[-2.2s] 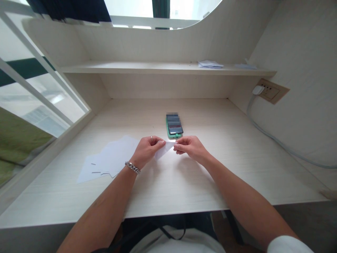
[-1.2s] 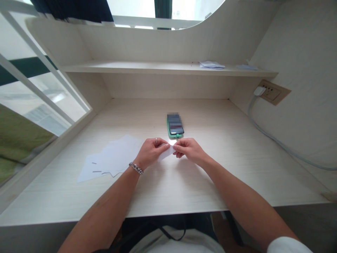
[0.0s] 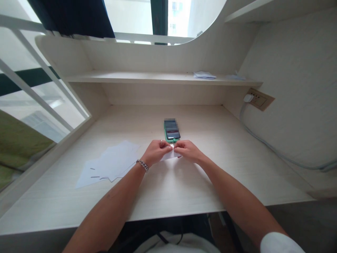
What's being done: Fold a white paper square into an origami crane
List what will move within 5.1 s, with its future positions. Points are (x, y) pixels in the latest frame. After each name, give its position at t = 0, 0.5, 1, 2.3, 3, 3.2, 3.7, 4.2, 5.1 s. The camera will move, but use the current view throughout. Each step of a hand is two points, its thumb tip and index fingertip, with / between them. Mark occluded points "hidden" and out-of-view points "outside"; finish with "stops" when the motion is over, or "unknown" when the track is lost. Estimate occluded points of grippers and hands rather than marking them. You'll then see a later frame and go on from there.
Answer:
small folded white paper: (170, 154) (165, 150) (168, 160) (168, 154) (166, 154) (169, 158) (176, 148) (171, 154) (172, 156)
right hand: (175, 149)/(175, 153) (182, 145)/(181, 146) (174, 153)/(175, 155) (182, 149)/(183, 150) (183, 150)/(184, 152) (175, 153)/(174, 151) (174, 152)/(174, 150) (174, 151)/(171, 147) (174, 155)/(174, 151)

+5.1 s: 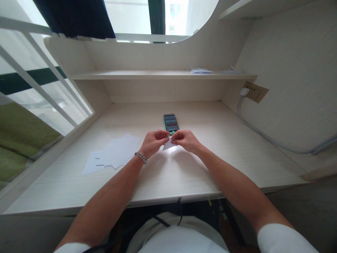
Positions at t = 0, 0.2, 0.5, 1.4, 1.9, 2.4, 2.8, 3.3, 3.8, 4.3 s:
small folded white paper: (169, 144) (169, 144) (168, 144) (167, 145) (166, 142) (166, 142) (166, 139) (165, 138) (166, 136) (165, 139)
right hand: (171, 143)/(172, 140) (171, 143)/(172, 140) (170, 143)/(173, 141) (168, 144)/(173, 142) (168, 141)/(172, 138) (168, 140)/(171, 138) (168, 139)/(169, 138) (169, 138)/(168, 136) (172, 131)/(171, 135) (169, 138)/(169, 140)

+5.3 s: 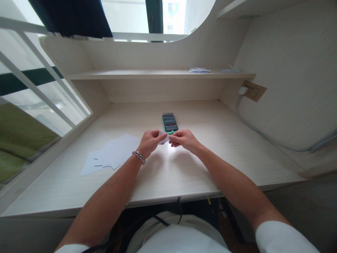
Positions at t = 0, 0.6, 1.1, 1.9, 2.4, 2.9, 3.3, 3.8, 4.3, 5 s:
small folded white paper: (164, 138) (164, 137) (166, 140) (167, 142) (167, 142) (163, 135) (164, 137) (170, 143) (161, 134) (162, 135)
left hand: (170, 135)/(165, 139) (168, 133)/(165, 136) (171, 136)/(167, 140) (170, 135)/(167, 140) (171, 135)/(167, 141) (164, 128)/(161, 133) (166, 130)/(164, 135) (172, 137)/(169, 141) (161, 129)/(158, 132) (163, 129)/(160, 131)
right hand: (167, 137)/(169, 140) (170, 134)/(171, 137) (168, 137)/(171, 140) (167, 138)/(170, 140) (167, 138)/(171, 140) (171, 135)/(174, 138) (170, 137)/(173, 139) (171, 139)/(172, 141) (176, 138)/(176, 139) (175, 135)/(176, 135)

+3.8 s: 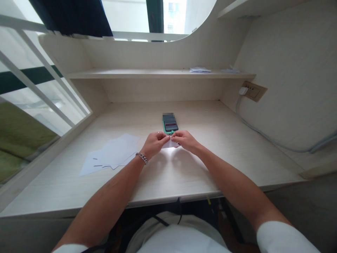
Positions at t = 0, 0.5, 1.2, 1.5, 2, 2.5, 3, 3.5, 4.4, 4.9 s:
small folded white paper: (170, 143) (161, 135) (162, 135) (166, 140) (172, 142) (173, 141) (173, 143) (170, 136) (167, 137) (168, 138)
left hand: (172, 137)/(169, 141) (161, 129)/(158, 132) (163, 129)/(160, 132) (168, 134)/(165, 137) (168, 140)/(167, 142) (168, 140)/(168, 142) (171, 142)/(169, 144) (171, 139)/(166, 142) (167, 133)/(163, 134) unknown
right hand: (171, 139)/(172, 141) (176, 139)/(176, 139) (175, 135)/(176, 136) (171, 134)/(174, 136) (173, 134)/(176, 136) (175, 133)/(178, 135) (173, 134)/(176, 136) (171, 137)/(172, 139) (166, 137)/(166, 137) (166, 136)/(166, 137)

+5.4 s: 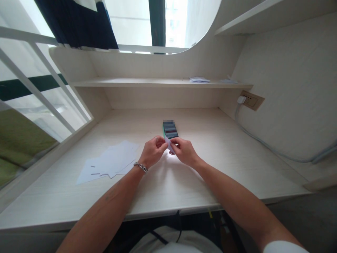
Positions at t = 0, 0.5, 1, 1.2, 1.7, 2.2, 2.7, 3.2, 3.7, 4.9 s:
small folded white paper: (170, 145) (175, 140) (175, 147) (175, 148) (172, 144) (172, 139) (169, 143) (169, 143) (170, 144) (170, 146)
right hand: (170, 144)/(168, 144) (173, 140)/(173, 137) (172, 146)/(170, 140) (171, 147)/(170, 142) (172, 141)/(171, 137) (173, 138)/(175, 133) (171, 141)/(170, 138) stops

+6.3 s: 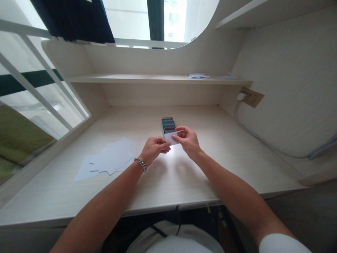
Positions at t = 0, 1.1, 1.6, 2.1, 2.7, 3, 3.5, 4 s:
small folded white paper: (172, 138) (171, 142) (171, 146) (168, 141) stops
left hand: (174, 143)/(167, 146) (168, 136)/(166, 141) (173, 147)/(169, 149) (171, 142)/(168, 145) (169, 139)/(166, 141) (169, 137)/(165, 140) stops
right hand: (172, 136)/(176, 130) (170, 139)/(174, 133) (169, 143)/(172, 135) (168, 142)/(170, 136) (167, 140)/(171, 136) (166, 140)/(168, 140) (163, 145)/(167, 148) (166, 140)/(170, 146)

